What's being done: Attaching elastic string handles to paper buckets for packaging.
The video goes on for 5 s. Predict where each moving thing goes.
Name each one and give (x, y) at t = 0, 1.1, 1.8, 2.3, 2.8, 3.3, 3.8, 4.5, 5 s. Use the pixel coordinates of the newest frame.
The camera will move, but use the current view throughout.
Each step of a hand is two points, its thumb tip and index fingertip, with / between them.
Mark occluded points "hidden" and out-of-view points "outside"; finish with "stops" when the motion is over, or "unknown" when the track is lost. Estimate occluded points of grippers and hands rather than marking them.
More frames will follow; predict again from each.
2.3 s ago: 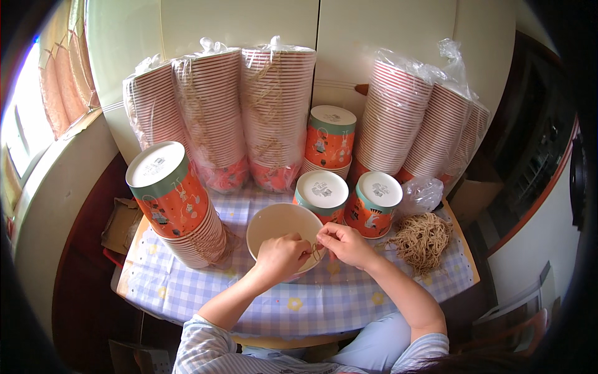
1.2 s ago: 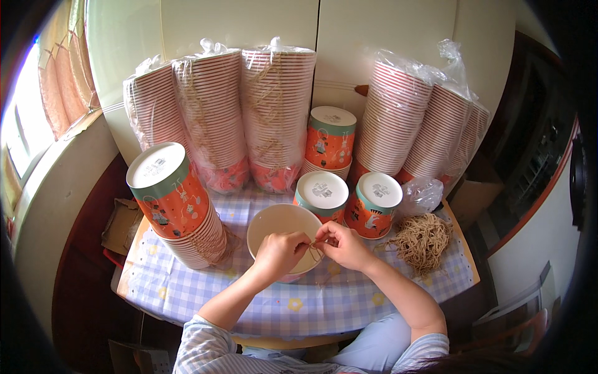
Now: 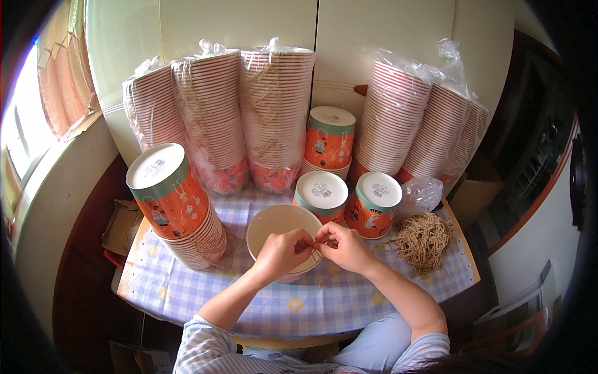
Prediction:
left hand: (311, 249)/(307, 243) (308, 247)/(308, 237) (307, 249)/(306, 231) (307, 249)/(304, 231) (312, 254)/(310, 246) (315, 254)/(314, 253) (313, 252)/(313, 249) (312, 248)/(310, 244) (311, 245)/(308, 242)
right hand: (316, 246)/(318, 238) (317, 249)/(316, 242) (317, 250)/(314, 243) (317, 250)/(314, 244) (320, 245)/(318, 239) (321, 242)/(320, 240) (322, 251)/(320, 250) (322, 254)/(320, 252) unknown

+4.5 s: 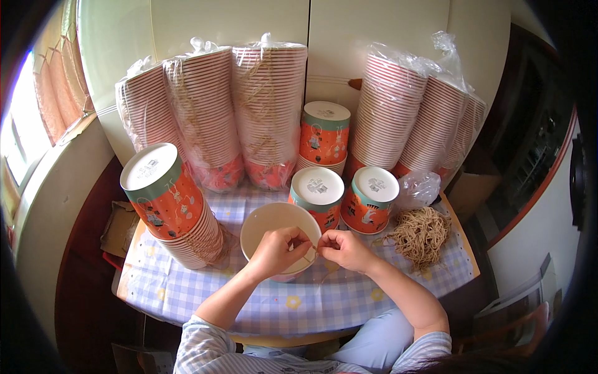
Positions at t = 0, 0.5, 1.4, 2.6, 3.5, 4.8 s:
tan elastic string: (313, 252) (311, 252) (310, 256) (290, 272) (291, 275) (291, 292)
left hand: (308, 245)/(307, 241) (307, 242)/(304, 239) (304, 241)/(301, 236) (283, 294)/(283, 289) (292, 289)/(295, 289) (281, 259)/(284, 261)

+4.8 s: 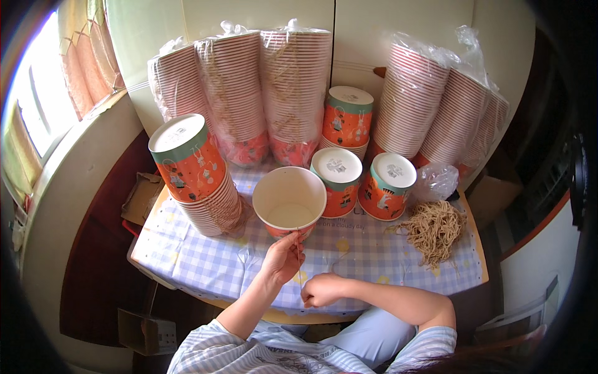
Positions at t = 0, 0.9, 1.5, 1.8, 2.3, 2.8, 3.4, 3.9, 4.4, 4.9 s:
orange paper bucket with white interior: (290, 204) (290, 204) (290, 204) (297, 208) (314, 218) (316, 218) (315, 219) (317, 249) (341, 248) (343, 249)
tan elastic string: (299, 266) (297, 268) (300, 280) (313, 296) (328, 263) (319, 264) (314, 259) (311, 254) (350, 279) (352, 278)
left hand: (294, 232)/(296, 235) (293, 232)/(295, 232) (249, 224)/(252, 204) (272, 231)/(275, 225) (326, 272)/(324, 269) (279, 251)/(280, 245) (251, 203)/(253, 198) (273, 240)/(271, 238) (299, 260)/(301, 257) (306, 278)/(304, 278)
right hand: (309, 307)/(309, 303) (305, 304)/(307, 301) (311, 352)/(305, 354) (306, 324)/(297, 337) (368, 222)/(335, 234) (311, 271)/(301, 252) (297, 252)/(292, 232) (319, 256)/(309, 226) (311, 281)/(324, 259) (316, 281)/(320, 263)

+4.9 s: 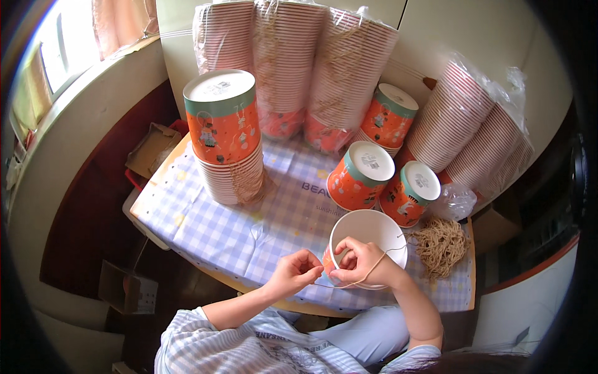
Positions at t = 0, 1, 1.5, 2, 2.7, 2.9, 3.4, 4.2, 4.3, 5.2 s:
tan elastic string: (365, 277) (366, 274) (366, 269) (362, 268) (367, 263) (360, 257) (356, 237) (345, 241) (345, 241) (332, 243)
left hand: (321, 268)/(318, 268) (323, 269)/(320, 269) (326, 266)/(322, 267) (309, 264)/(323, 258) (350, 281)/(351, 275) (342, 270)/(340, 268) (334, 240)/(336, 243) (342, 251)/(342, 246) (340, 248)/(342, 245) (328, 242)/(325, 242)
right hand: (333, 274)/(339, 255) (333, 274)/(335, 258) (339, 266)/(337, 262) (345, 251)/(345, 252) (350, 241)/(350, 241) (351, 241)/(351, 242) (360, 250)/(359, 249) (350, 247)/(349, 243) (348, 248)/(348, 242) (337, 252)/(337, 245)

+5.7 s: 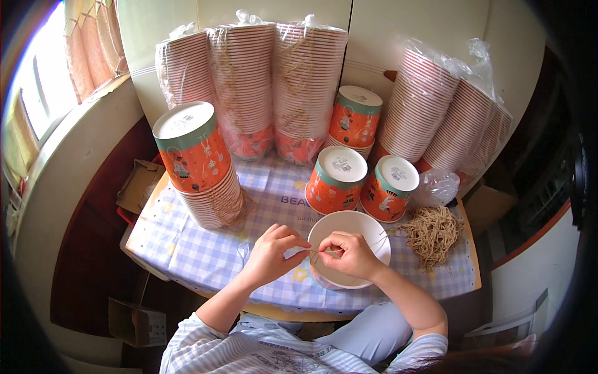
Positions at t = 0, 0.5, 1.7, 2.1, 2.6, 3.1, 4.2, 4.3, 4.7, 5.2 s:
left hand: (304, 252)/(307, 245) (307, 252)/(309, 247) (314, 255)/(309, 253) (314, 256)/(312, 253) (315, 258)/(310, 248) (308, 255)/(310, 246) (308, 250)/(307, 245) (309, 250)/(309, 245) (315, 251)/(313, 244) (316, 260)/(314, 255)

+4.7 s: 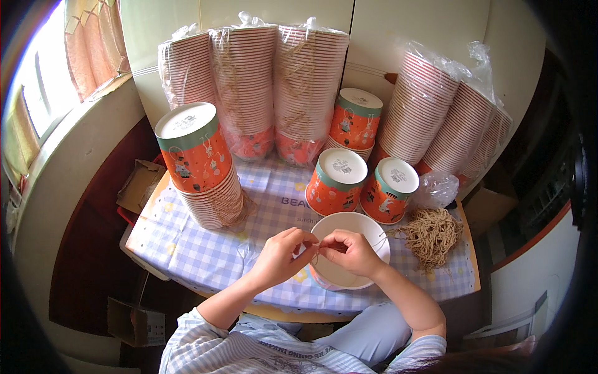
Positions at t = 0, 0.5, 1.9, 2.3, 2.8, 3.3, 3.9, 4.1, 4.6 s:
left hand: (315, 252)/(313, 245) (317, 261)/(314, 256) (303, 253)/(300, 246) (316, 256)/(315, 249) (315, 252)/(315, 251) (314, 249)/(313, 247) (314, 247)/(312, 244) (311, 244)/(309, 241) (309, 243)/(308, 241)

